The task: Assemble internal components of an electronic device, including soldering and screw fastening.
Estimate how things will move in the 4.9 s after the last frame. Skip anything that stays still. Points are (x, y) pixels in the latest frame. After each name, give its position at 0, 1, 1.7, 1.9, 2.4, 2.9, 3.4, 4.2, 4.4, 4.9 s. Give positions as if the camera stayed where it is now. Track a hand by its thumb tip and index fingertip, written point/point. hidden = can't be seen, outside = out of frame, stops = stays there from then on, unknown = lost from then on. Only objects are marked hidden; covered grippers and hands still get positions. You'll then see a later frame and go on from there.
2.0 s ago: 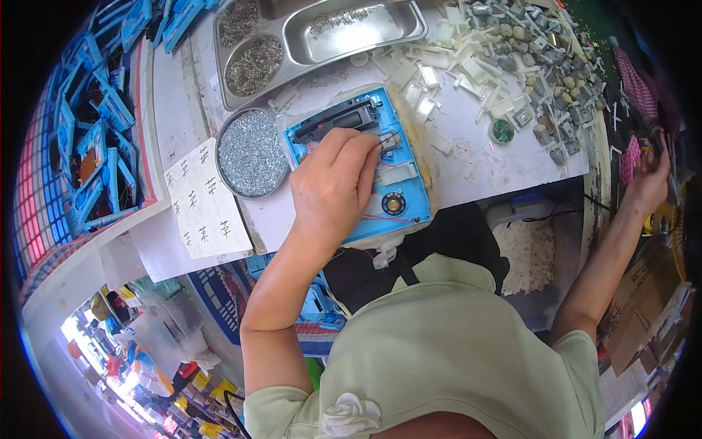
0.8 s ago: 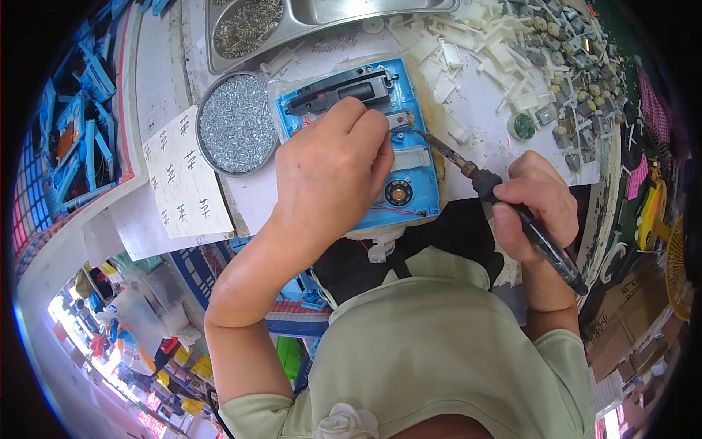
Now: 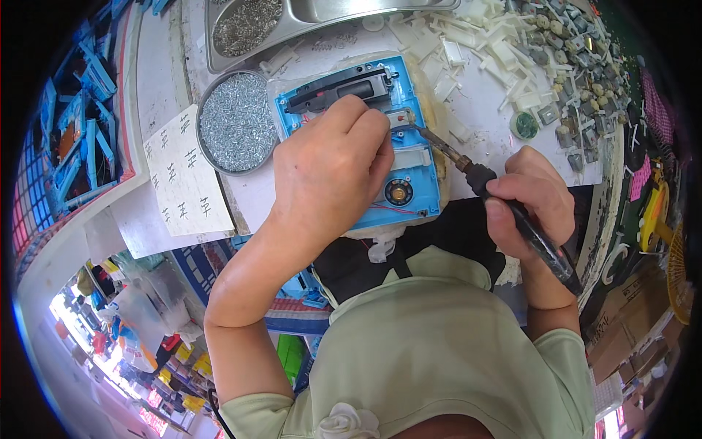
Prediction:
black-handled soldering iron: (490, 188) (487, 195) (487, 195) (489, 195) (491, 192) (492, 187) (489, 181) (479, 182) (476, 182) (489, 181)
left hand: (380, 142)/(376, 139) (376, 139)/(377, 136) (375, 138)/(378, 135) (375, 138)/(377, 133) (366, 134)/(371, 123) (366, 134)/(376, 121) (382, 126)/(393, 114) (381, 137)/(380, 134) stops
right hand: (481, 192)/(493, 180) (480, 200)/(486, 196) (479, 201)/(486, 196) (481, 200)/(489, 194) (485, 197)/(493, 191) (484, 192)/(495, 185) (478, 183)/(488, 176) (469, 184)/(477, 179) (469, 183)/(477, 179) (479, 184)/(490, 179)

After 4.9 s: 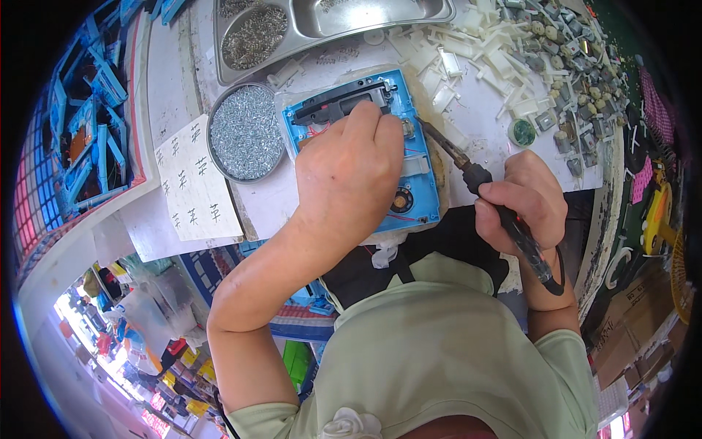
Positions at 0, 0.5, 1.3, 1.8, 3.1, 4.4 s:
black-handled soldering iron: (485, 188) (482, 187) (505, 176) (502, 176) (483, 186) (484, 185)
left hand: (383, 148)/(382, 146) (384, 150)/(383, 147) (277, 168)/(270, 152) (380, 134)/(384, 126) (383, 136)/(391, 128) (381, 135)/(385, 136)
right hand: (477, 191)/(485, 186) (474, 191)/(480, 187) (496, 180)/(507, 171) (494, 180)/(506, 172) (474, 192)/(481, 183) (475, 190)/(484, 183)

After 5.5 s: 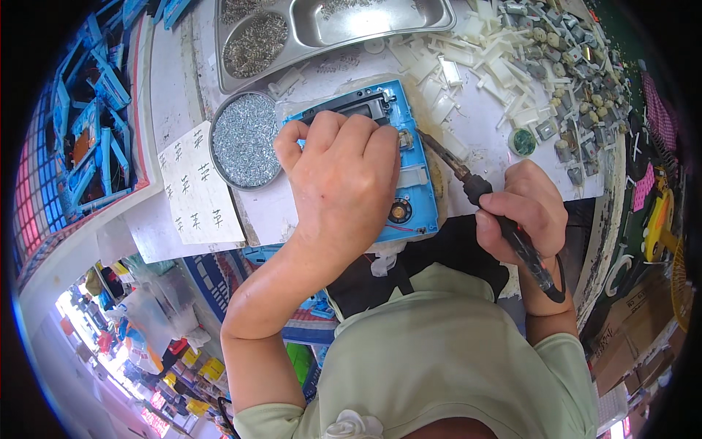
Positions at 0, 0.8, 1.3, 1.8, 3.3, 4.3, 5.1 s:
black-handled soldering iron: (485, 198) (485, 198) (496, 195) (495, 202) (435, 192) (432, 186) (444, 190)
left hand: (382, 143)/(388, 138) (383, 144)/(389, 137) (300, 156)/(283, 130) (351, 168)/(359, 150) (348, 142)/(342, 144) stops
right hand: (477, 200)/(485, 197) (477, 203)/(484, 197) (489, 199)/(500, 190) (486, 204)/(498, 196) (429, 198)/(428, 192) (425, 194)/(429, 183) (438, 197)/(443, 186)

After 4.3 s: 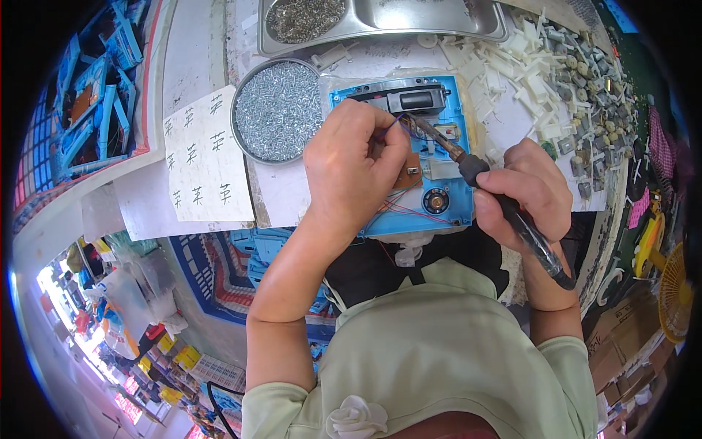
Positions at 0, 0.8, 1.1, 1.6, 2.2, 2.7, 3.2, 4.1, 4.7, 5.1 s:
black-handled soldering iron: (483, 179) (492, 185) (493, 186) (490, 184) (480, 175) (480, 176) (493, 185) (497, 186) (558, 185) (556, 184)
left hand: (393, 123)/(388, 127) (391, 128)/(386, 130) (390, 127)/(385, 124) (396, 127)/(394, 124) (396, 126)/(393, 126) (397, 127)/(392, 126) (395, 124)/(390, 127) (395, 127)/(386, 131) (433, 133)/(427, 132) (428, 134)/(427, 131)
right hand: (472, 186)/(484, 175) (482, 191)/(494, 180) (483, 192)/(497, 181) (481, 188)/(492, 180) (472, 181)/(479, 170) (471, 183)/(480, 171) (484, 189)/(494, 180) (486, 191)/(500, 181) (550, 190)/(568, 180) (549, 188)/(566, 178)

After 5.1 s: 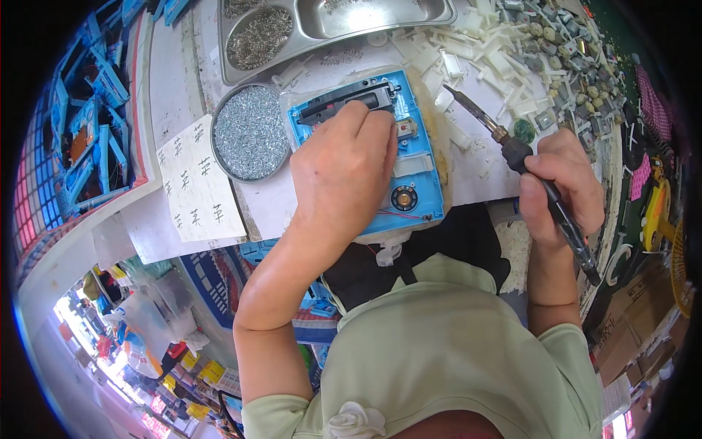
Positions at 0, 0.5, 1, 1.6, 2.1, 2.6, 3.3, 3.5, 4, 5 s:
black-handled soldering iron: (523, 164) (531, 159) (392, 117) (487, 235) (456, 225) (464, 223) (475, 224) (468, 225) (461, 222) (683, 205)
left hand: (388, 133)/(384, 131) (393, 164)/(392, 154) (387, 159)/(383, 152) (384, 184)/(392, 174) (384, 184)/(391, 175) (384, 185)/(391, 175) (386, 190)/(396, 183) (386, 190)/(393, 184) (387, 190)/(392, 186) (368, 193)/(380, 181)
right hand: (517, 169)/(532, 154) (510, 175)/(532, 149) (408, 151)/(396, 111) (502, 237)/(513, 221) (473, 227)/(482, 215) (480, 228)/(490, 210) (486, 229)/(496, 211) (480, 228)/(490, 211) (475, 225)/(483, 209) (684, 201)/(684, 203)

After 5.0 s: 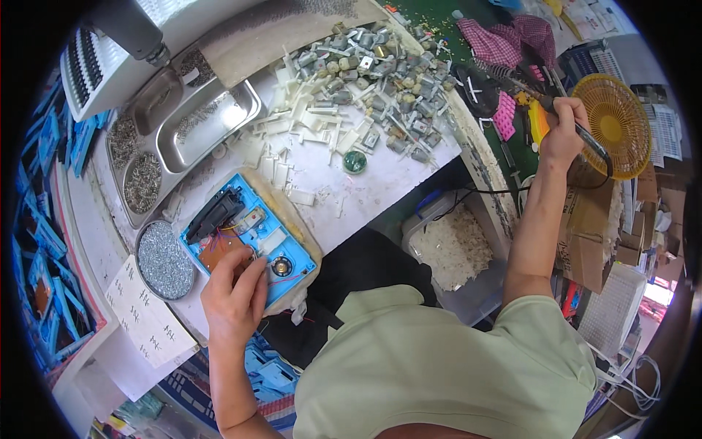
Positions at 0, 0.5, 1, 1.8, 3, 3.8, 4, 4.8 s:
black-handled soldering iron: (547, 102) (521, 78) (514, 86) stops
blue plastic back cover: hidden hidden hidden hidden hidden outside outside (245, 239)
left hand: (260, 275)/(260, 263) (256, 269)/(247, 255) (258, 265)/(250, 249) (261, 243)/(255, 224) (256, 246)/(243, 227) (247, 212)/(228, 194) (224, 213)/(201, 186) (241, 261)/(184, 234)
right hand: (552, 98)/(552, 100) (536, 80)/(534, 79) (298, 200)/(303, 187) (273, 206)/(284, 194) (289, 119)/(293, 110) outside outside (301, 243)/(284, 204)

